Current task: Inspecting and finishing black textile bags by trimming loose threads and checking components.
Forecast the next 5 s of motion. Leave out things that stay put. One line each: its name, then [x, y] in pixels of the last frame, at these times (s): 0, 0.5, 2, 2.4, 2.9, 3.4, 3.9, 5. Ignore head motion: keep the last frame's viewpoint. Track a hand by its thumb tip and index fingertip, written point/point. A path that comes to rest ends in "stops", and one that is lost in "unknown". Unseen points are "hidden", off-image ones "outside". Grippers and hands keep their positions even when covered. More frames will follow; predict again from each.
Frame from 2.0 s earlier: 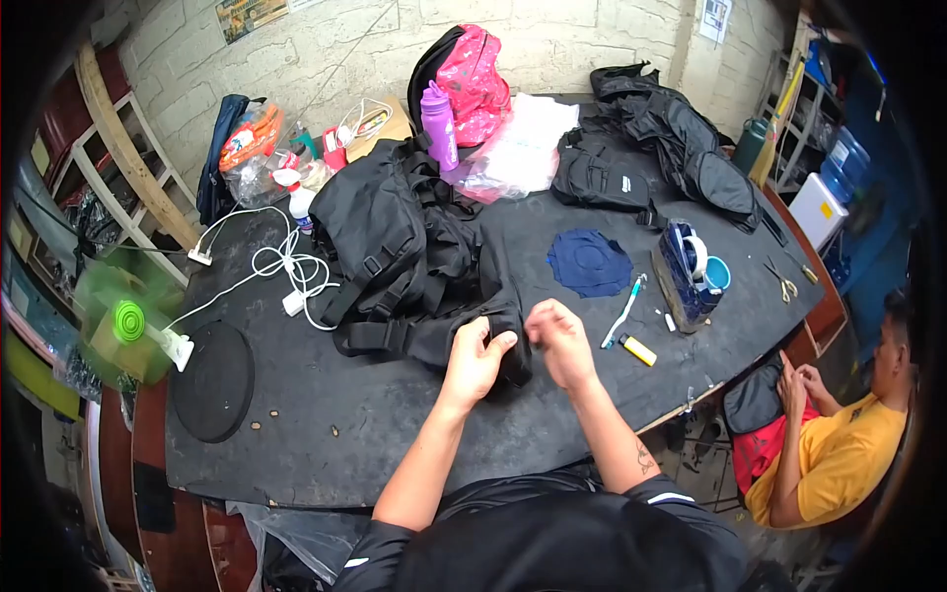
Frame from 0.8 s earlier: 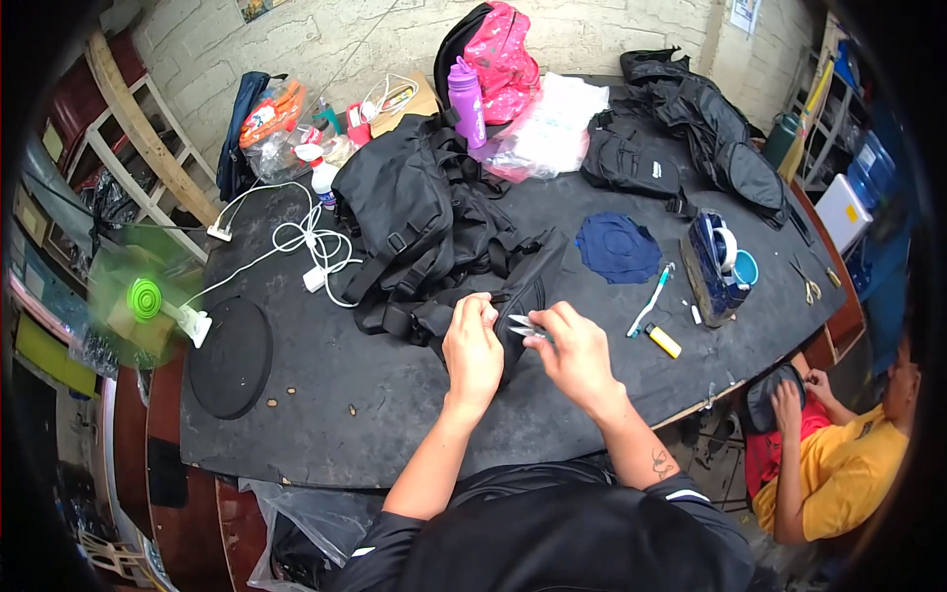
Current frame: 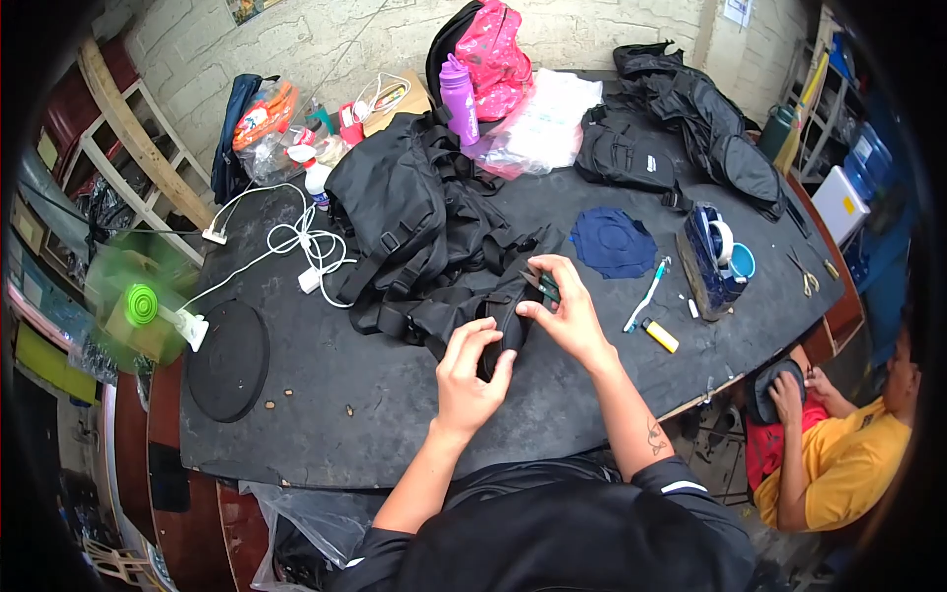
black Yamaha bag: [491, 303] [494, 305] [493, 298] [488, 296] [523, 288] [526, 284] [518, 266] [457, 259]
green thread snips: [543, 284] [539, 287] [563, 294] [556, 297] [547, 302] [556, 301] [573, 375] [585, 301]
left hand: [498, 351]/[497, 335] [482, 330]/[490, 339] [538, 325]/[523, 297] [532, 318]/[514, 290] [525, 312]/[477, 259] [531, 312]/[519, 287] [470, 279]/[478, 252] [419, 295]/[442, 263]
right hand: [524, 305]/[538, 266] [522, 304]/[543, 271] [568, 290]/[580, 287] [561, 345]/[573, 341] [559, 307]/[566, 298] [539, 307]/[551, 287] [569, 348]/[521, 389] [559, 288]/[551, 308]

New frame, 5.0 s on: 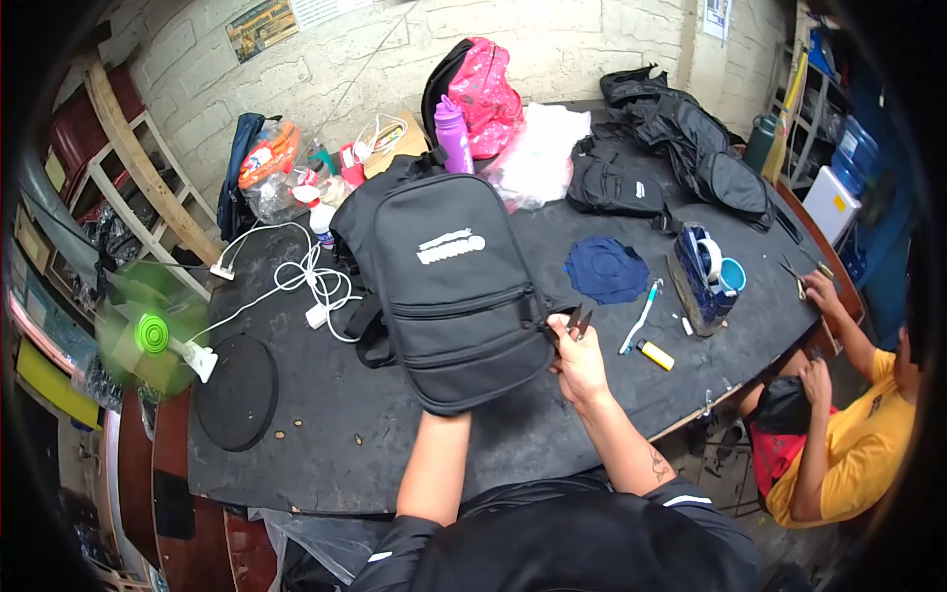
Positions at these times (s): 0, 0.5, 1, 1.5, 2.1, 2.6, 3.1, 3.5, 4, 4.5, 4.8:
black Yamaha bag: [456, 293] [447, 313] [451, 325] [454, 313] [479, 343] [501, 371] [467, 383] [452, 375] [451, 377] [455, 387] [455, 391]
green thread snips: [577, 326] [563, 352] [545, 344] [588, 346] [642, 322] [588, 285] [580, 325] [572, 317] [568, 320] [563, 316] [597, 290]
left hand: [422, 328]/[442, 298] [395, 326]/[415, 297] [491, 334]/[467, 291] [498, 334]/[469, 292] unknown
right hand: [553, 316]/[546, 335] [536, 343]/[540, 365] [517, 338]/[529, 358] [546, 329]/[563, 321] [663, 288]/[642, 316] [549, 297]/[549, 290] [552, 316]/[544, 339] [546, 313]/[535, 330] [536, 319]/[537, 332] [535, 329]/[536, 322] [566, 293]/[566, 292]

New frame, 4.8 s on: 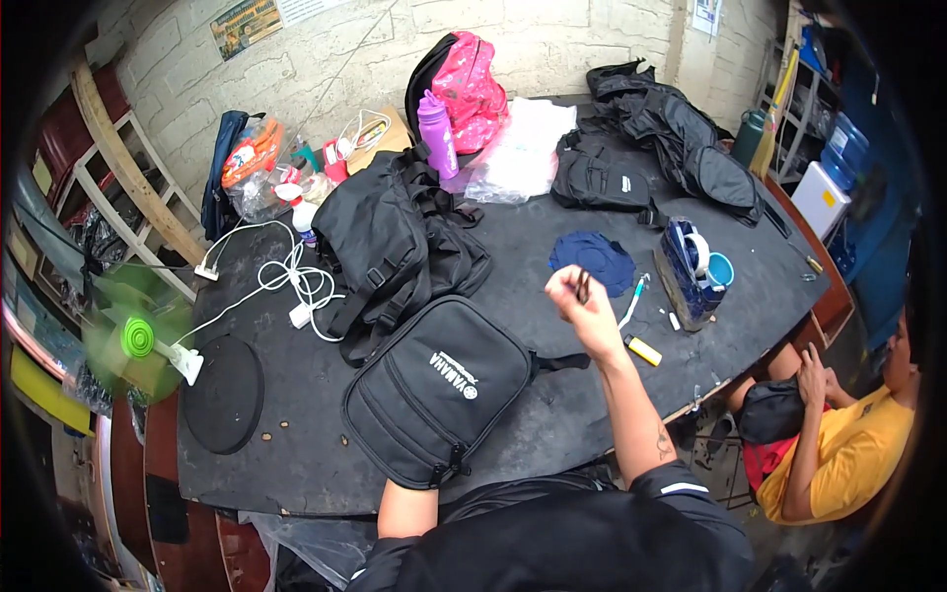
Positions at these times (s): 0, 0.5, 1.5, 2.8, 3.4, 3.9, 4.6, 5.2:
black Yamaha bag: [438, 391] [445, 396] [441, 404] [459, 385] [451, 388] [451, 361] [428, 381] [426, 316]
green thread snips: [582, 287] [565, 298] [522, 325] [554, 260] [521, 266] [546, 276] [519, 308] [558, 314]
left hand: [470, 375]/[451, 349] [491, 389]/[479, 368] [512, 351]/[507, 343] [508, 371]/[510, 335] [503, 357]/[506, 318] [521, 342]/[521, 302] [499, 350]/[493, 309] [389, 355]/[408, 324]
right hand: [549, 290]/[550, 289] [532, 299]/[538, 308] [526, 332]/[532, 314] [508, 280]/[508, 266] [488, 260]/[493, 286] [513, 263]/[505, 281] [503, 282]/[489, 297] [535, 339]/[559, 307]

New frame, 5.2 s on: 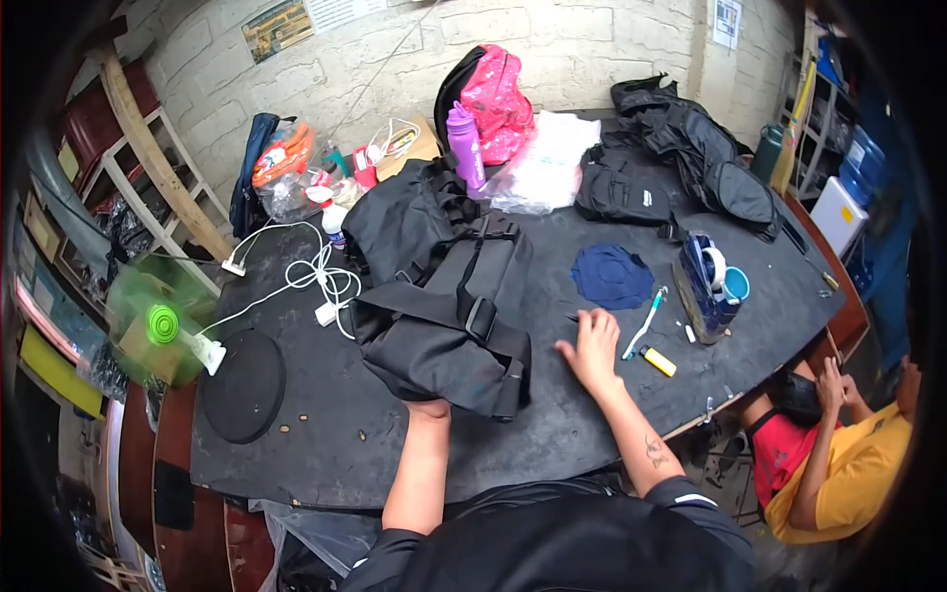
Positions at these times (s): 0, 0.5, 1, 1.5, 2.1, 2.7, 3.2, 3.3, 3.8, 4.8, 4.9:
black Yamaha bag: [451, 318] [482, 301] [496, 289] [491, 308] [565, 347] [530, 373] [519, 366] [522, 366] [512, 386] [480, 393] [474, 383]
green thread snips: [579, 320] [595, 339] stops
left hand: [414, 353]/[434, 324] [451, 321]/[469, 293] [432, 306]/[465, 294] [399, 320]/[445, 288] [576, 396]/[569, 385] [477, 276]/[467, 238] [459, 275]/[440, 249] [475, 291]/[444, 251] [495, 314]/[486, 295] [499, 319]/[496, 303] [482, 311]/[480, 298]
right hand: [555, 346]/[580, 316] [590, 223]/[538, 257] [549, 225]/[551, 215] [614, 239]/[607, 250] [557, 226]/[550, 245] [541, 225]/[554, 225] [524, 301]/[534, 309] [533, 291]/[539, 303] [524, 303]/[531, 307] [519, 319]/[521, 295] [518, 335]/[504, 328]

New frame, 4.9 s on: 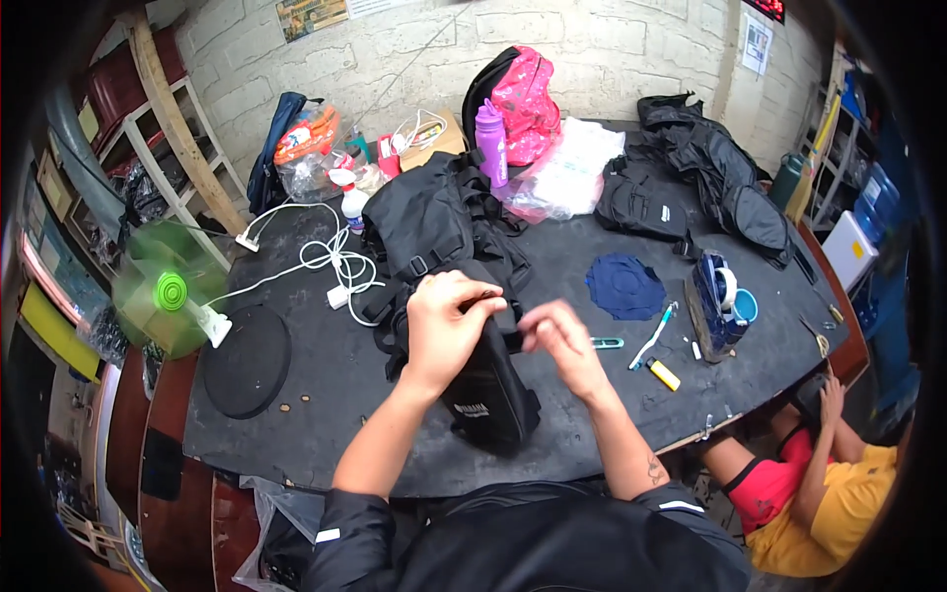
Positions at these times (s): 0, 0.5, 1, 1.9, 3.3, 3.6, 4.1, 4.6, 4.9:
black Yamaha bag: [485, 377] [518, 342] [512, 342] [519, 323] [519, 382] [537, 384] [512, 398] [525, 396] [521, 394]
yellow lighter: [663, 373] [663, 373] [663, 373] [663, 373] [663, 373] [663, 373] [663, 373] [659, 367] [640, 358]
left hand: [500, 307]/[499, 294] [446, 274]/[452, 274] [427, 276]/[460, 271] [410, 269]/[424, 255] [434, 246]/[452, 250] [405, 323]/[414, 307] [436, 289]/[439, 275] [530, 278]/[529, 273] [505, 260]/[508, 275]
right hand: [532, 334]/[518, 326] [524, 354]/[543, 262] [628, 279]/[588, 268] [607, 238]/[603, 237] [620, 241]/[633, 221] [636, 283]/[655, 268] [582, 299]/[585, 288] [652, 374]/[668, 358] [615, 316]/[620, 315]

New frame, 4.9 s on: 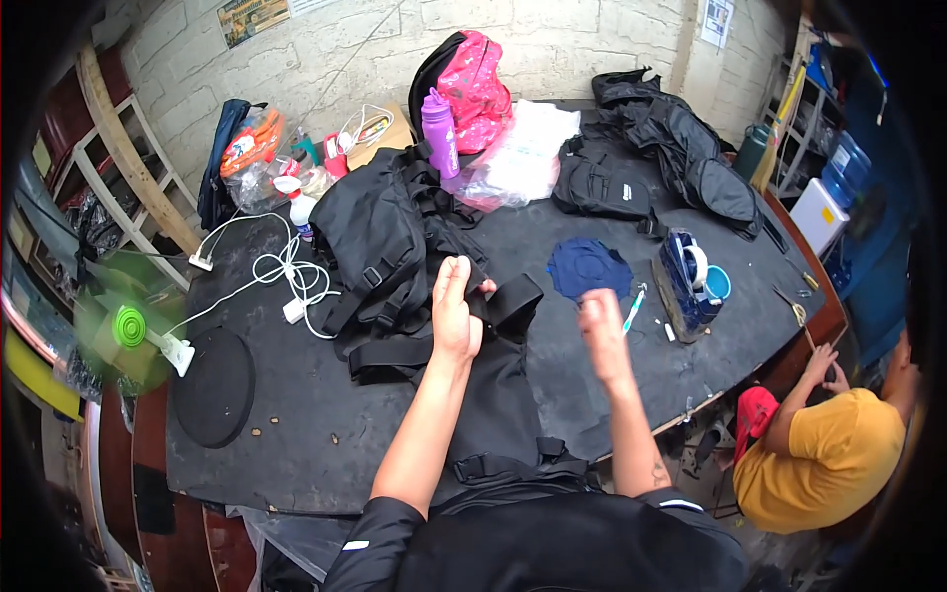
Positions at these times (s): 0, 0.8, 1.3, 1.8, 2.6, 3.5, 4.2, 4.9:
black Yamaha bag: [491, 400] [493, 414] stops
yellow lighter: [613, 349] [497, 319] [500, 325] [502, 325] [520, 316] [503, 323] stops
right hand: [584, 309]/[590, 306] [478, 313]/[495, 302] [481, 318]/[498, 306] [482, 316]/[499, 302] [490, 304]/[500, 293] [480, 314]/[499, 303] stops

